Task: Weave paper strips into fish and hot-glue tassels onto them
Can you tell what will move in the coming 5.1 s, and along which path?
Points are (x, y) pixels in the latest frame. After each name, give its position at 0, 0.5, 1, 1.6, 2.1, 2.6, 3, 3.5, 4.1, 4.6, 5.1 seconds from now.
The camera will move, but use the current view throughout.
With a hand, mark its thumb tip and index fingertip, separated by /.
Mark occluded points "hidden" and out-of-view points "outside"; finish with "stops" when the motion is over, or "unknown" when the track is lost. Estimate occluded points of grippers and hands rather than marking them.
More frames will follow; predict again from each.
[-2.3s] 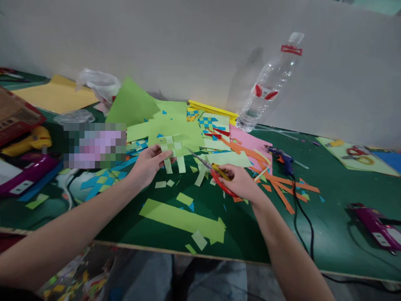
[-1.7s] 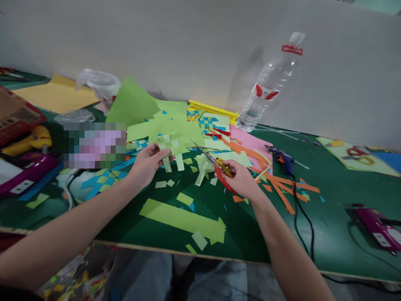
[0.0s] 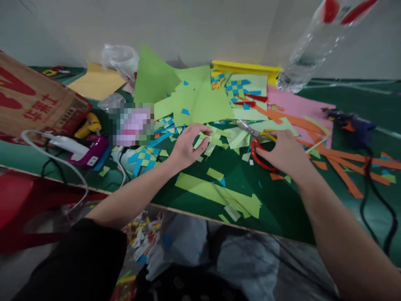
red and yellow scissors: (258, 140) (255, 141) (256, 140) (256, 134) (250, 141) (248, 146) (249, 146) (259, 130) (277, 120) (249, 150) (245, 158)
two-tone green woven paper fish: (212, 138) (211, 141) (211, 138) (210, 138) (211, 138) (210, 140) (211, 139) (207, 134) (185, 115) (192, 116) (204, 130)
left hand: (207, 138)/(211, 135) (209, 141)/(213, 142) (203, 139)/(205, 133) (206, 138)/(204, 129) (204, 140)/(204, 133) (204, 136)/(205, 132) (206, 136)/(203, 127) (200, 132)/(194, 118) (179, 120)/(170, 108) (185, 118)/(176, 107) (197, 127)/(188, 110)
right hand: (253, 148)/(265, 136) (253, 149)/(265, 137) (254, 148)/(265, 136) (254, 144)/(266, 130) (250, 150)/(258, 136) (248, 155)/(254, 143) (248, 155)/(256, 142) (258, 141)/(266, 120) (273, 132)/(287, 111) (251, 159)/(248, 143) (249, 166)/(246, 158)

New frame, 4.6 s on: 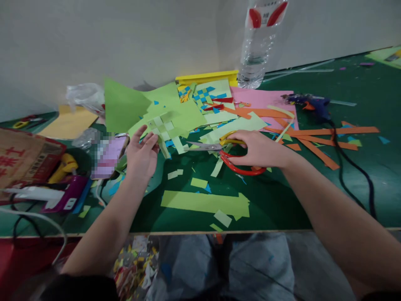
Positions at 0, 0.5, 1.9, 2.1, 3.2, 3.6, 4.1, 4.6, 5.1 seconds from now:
red and yellow scissors: (224, 150) (223, 159) (221, 152) (221, 152) (222, 154) (220, 156) (219, 158) (218, 158) (225, 127)
two-tone green woven paper fish: (164, 131) (178, 142) (168, 134) (168, 134) (169, 133) (175, 135) (175, 135) (173, 133) (175, 138)
left hand: (157, 135)/(146, 127) (169, 141)/(158, 127) (162, 139)/(150, 133) (164, 139)/(151, 133) (165, 141)/(152, 134) (170, 142)/(157, 137) (171, 142)/(159, 138) (170, 142)/(158, 139) (168, 141)/(158, 134)
right hand: (227, 158)/(222, 143) (227, 165)/(225, 158) (227, 160)/(227, 155) (228, 160)/(228, 156) (226, 164)/(224, 150) (225, 166)/(222, 154) (224, 165)/(224, 157) (225, 165)/(227, 160) (230, 139)/(231, 127)

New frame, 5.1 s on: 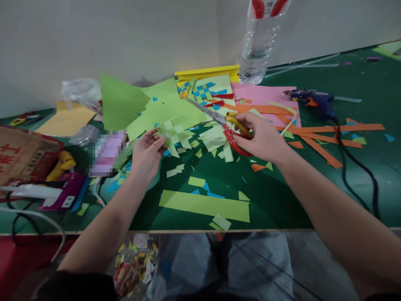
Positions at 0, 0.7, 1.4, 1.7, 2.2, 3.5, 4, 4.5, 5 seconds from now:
red and yellow scissors: (226, 124) (269, 84) (286, 83) (263, 104) (244, 122) (248, 127) stops
two-tone green woven paper fish: (174, 135) (180, 142) (179, 143) (167, 137) (159, 134) (205, 153) (206, 159) stops
left hand: (166, 138)/(157, 131) (169, 138)/(162, 131) (170, 138)/(163, 131) (159, 134)/(152, 129) (152, 134)/(145, 130) (192, 156)/(190, 145) (190, 156)/(193, 153) (166, 143)/(168, 144) (154, 137)/(157, 128)
right hand: (230, 136)/(231, 124) (261, 98)/(260, 105) (290, 84)/(277, 97) unknown

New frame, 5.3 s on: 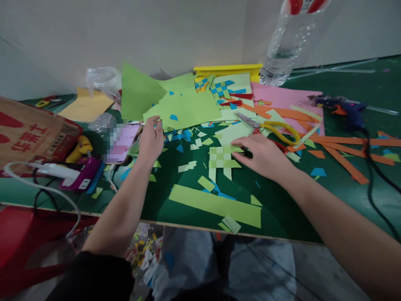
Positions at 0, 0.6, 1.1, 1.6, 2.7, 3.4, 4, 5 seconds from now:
two-tone green woven paper fish: (221, 158) (221, 158) (221, 158) (221, 158) (240, 138) (235, 142) (237, 145) (237, 145)
left hand: (160, 123)/(161, 118) (144, 111)/(153, 111) (170, 133)/(174, 129) (179, 136)/(182, 136) (184, 140)/(184, 133) (187, 144)/(184, 138) (191, 146)/(188, 133) (183, 131)/(178, 118)
right hand: (235, 152)/(232, 146) (234, 153)/(232, 147) (235, 154)/(231, 148) (234, 154)/(231, 148) (254, 134)/(252, 126) (234, 152)/(235, 139) (235, 152)/(235, 139) (228, 168)/(219, 146)

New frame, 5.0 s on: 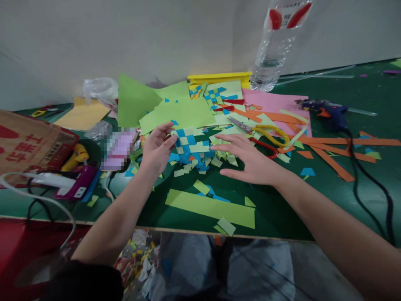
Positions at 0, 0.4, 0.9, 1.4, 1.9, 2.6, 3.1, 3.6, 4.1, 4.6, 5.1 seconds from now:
blue and pale green woven paper fish: (187, 144) (195, 152) (229, 126) (227, 140) (228, 137) (228, 137) hidden hidden hidden hidden hidden
blue and light green woven paper fish: (197, 157) (197, 157) (197, 157) (203, 153) (196, 156) (198, 152) (225, 140) (225, 138) (203, 139) stops
blue and lime green woven paper fish: hidden hidden hidden hidden hidden hidden (145, 175) (145, 175) (143, 173) (149, 160) (210, 152)
left hand: (177, 136)/(172, 124) (187, 144)/(183, 130) (186, 143)/(186, 137) (196, 154)/(200, 143) (194, 151)/(191, 139) (190, 150)/(183, 136) (157, 129)/(157, 126) (145, 143)/(143, 137) (151, 177)/(152, 160) (150, 154)/(150, 137) (207, 146)/(207, 131)
right hand: (220, 171)/(212, 150) (218, 182)/(206, 161) (245, 130)/(240, 131) (239, 143)/(238, 144) (235, 145)/(235, 144) (218, 176)/(208, 155) (239, 136)/(236, 138) (242, 133)/(241, 137) (241, 135)/(240, 138) (238, 138)/(236, 131) (225, 158)/(222, 141)

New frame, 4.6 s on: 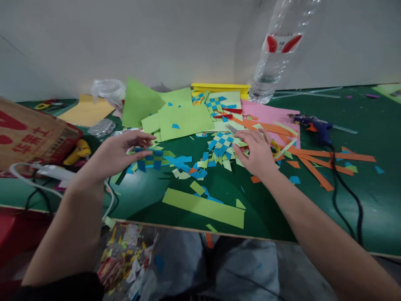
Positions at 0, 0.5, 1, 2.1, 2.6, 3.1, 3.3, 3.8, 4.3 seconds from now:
blue and light green woven paper fish: (221, 145) (221, 145) (221, 145) (221, 145) (221, 145) (221, 145) (221, 145) (221, 145) (205, 146)
blue and lime green woven paper fish: (152, 159) (207, 156) (233, 138) (240, 134) (239, 135) (239, 134) (240, 135) (237, 136) (237, 138)
long wide green paper strip: (204, 208) (204, 208) (204, 208) (153, 190) (146, 199) (141, 195) (142, 191) (144, 181) hidden
left hand: (153, 154)/(153, 139) (206, 150)/(206, 137) (223, 193)/(222, 161) (213, 181)/(216, 162) (184, 158)/(188, 148) (172, 153)/(179, 143) (175, 153)/(184, 143) (198, 173)/(200, 163) (202, 155)/(201, 140)
right hand: (234, 145)/(232, 138) (220, 162)/(219, 147) (241, 135)/(243, 144) (254, 130)/(253, 138) (251, 131)/(254, 141) (251, 131)/(253, 140) (252, 131)/(255, 140) (249, 132)/(252, 141) (247, 134)/(252, 141)

